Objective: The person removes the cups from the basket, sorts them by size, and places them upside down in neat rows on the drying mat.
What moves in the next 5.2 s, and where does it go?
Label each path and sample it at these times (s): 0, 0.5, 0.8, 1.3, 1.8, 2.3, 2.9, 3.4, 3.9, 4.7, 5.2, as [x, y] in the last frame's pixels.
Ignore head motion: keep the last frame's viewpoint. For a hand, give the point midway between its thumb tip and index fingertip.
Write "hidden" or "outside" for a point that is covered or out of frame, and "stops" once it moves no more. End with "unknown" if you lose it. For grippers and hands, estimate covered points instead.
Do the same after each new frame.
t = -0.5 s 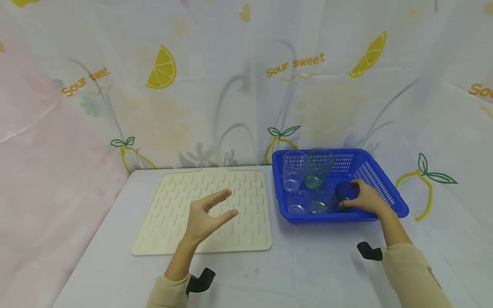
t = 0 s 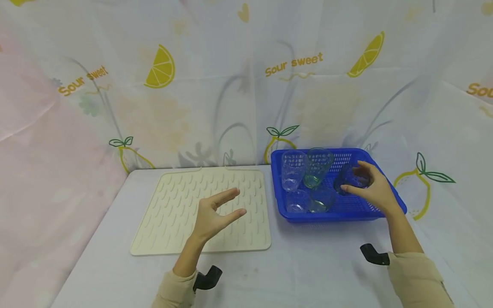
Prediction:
small smoky gray glass: [350, 179] [336, 177] [323, 182] [306, 184] [294, 188] [282, 192] [274, 197] [274, 202] [272, 204] [266, 195] [267, 193]
left hand: [236, 202] [239, 201] [241, 201] [244, 200] [247, 199] [254, 195] [259, 196] [263, 199] [266, 199] [256, 192] [254, 189]
right hand: [348, 173] [333, 172] [317, 178] [296, 182] [286, 187] [274, 192] [267, 192] [266, 199] [266, 198] [278, 199] [275, 201]

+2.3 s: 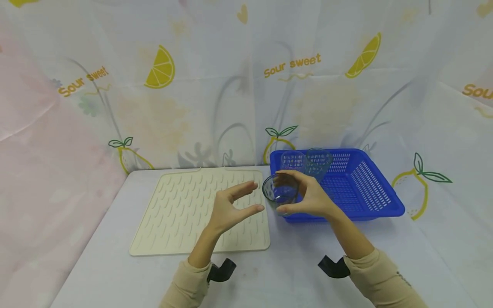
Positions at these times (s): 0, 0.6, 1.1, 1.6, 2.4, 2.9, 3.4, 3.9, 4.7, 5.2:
small smoky gray glass: [280, 192] [273, 196] [273, 201] [271, 203] [265, 194] [266, 192] [267, 193] [270, 195] [268, 197] [265, 195]
left hand: [253, 195] [258, 196] [262, 198] [265, 198] [255, 192] [254, 189] [254, 190] [253, 196] [257, 208] [254, 205]
right hand: [273, 191] [266, 192] [265, 198] [265, 197] [277, 198] [274, 201] [270, 199] [272, 193] [268, 187] [263, 186]

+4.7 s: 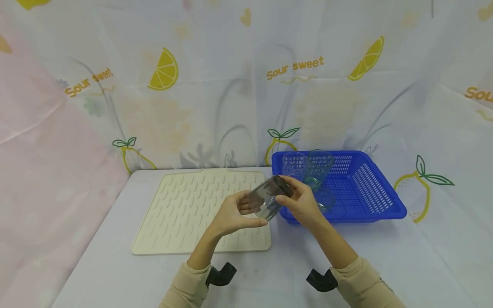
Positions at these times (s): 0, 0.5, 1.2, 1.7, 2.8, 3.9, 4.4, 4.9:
small smoky gray glass: [270, 198] [267, 195] [263, 194] [261, 169] [247, 168] [246, 180] stops
left hand: [259, 209] [256, 206] [254, 207] [254, 215] [253, 222] [201, 232] [149, 246] [141, 254]
right hand: [271, 187] [265, 186] [259, 187] [257, 163] [239, 164] [239, 175] stops

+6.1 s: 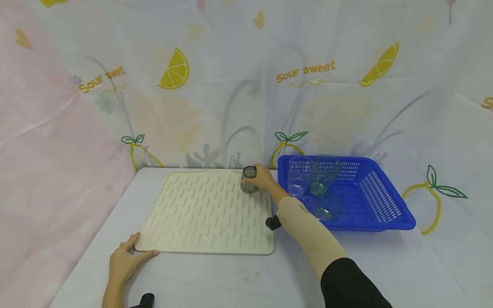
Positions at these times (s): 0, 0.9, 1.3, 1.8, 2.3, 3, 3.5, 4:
left hand: [140, 244] [140, 244] [140, 244] [140, 245] [139, 245] [140, 245] [139, 243] [150, 227]
right hand: [244, 173] [251, 166] [261, 177] [290, 188] [331, 194] [324, 203] [322, 206] [329, 195]

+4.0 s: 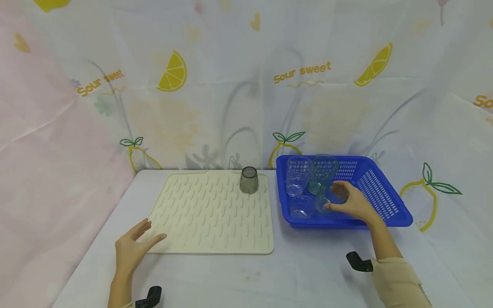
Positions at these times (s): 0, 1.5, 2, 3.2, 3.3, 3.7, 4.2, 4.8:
small pale green glass: [330, 198] [315, 190] [305, 191] [280, 195] stops
left hand: [150, 228] [214, 199] [234, 197] [267, 195] [267, 195] [270, 195] stops
right hand: [327, 194] [310, 186] [300, 187] [273, 195] [273, 194] [272, 196] [277, 194] [270, 205]

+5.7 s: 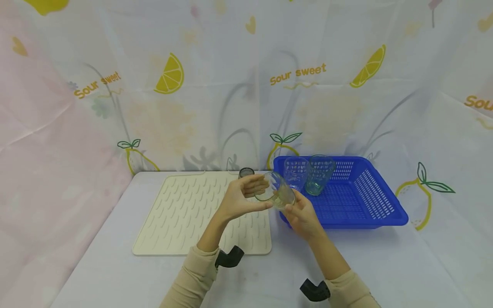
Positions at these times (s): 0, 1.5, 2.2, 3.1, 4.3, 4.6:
small pale green glass: [275, 191] [279, 180] [269, 184] [254, 182] [231, 170] [225, 169]
left hand: [263, 190] [246, 204] [171, 232] [135, 251] stops
right hand: [279, 197] [282, 174] [273, 177] [255, 175] [225, 166] [218, 165]

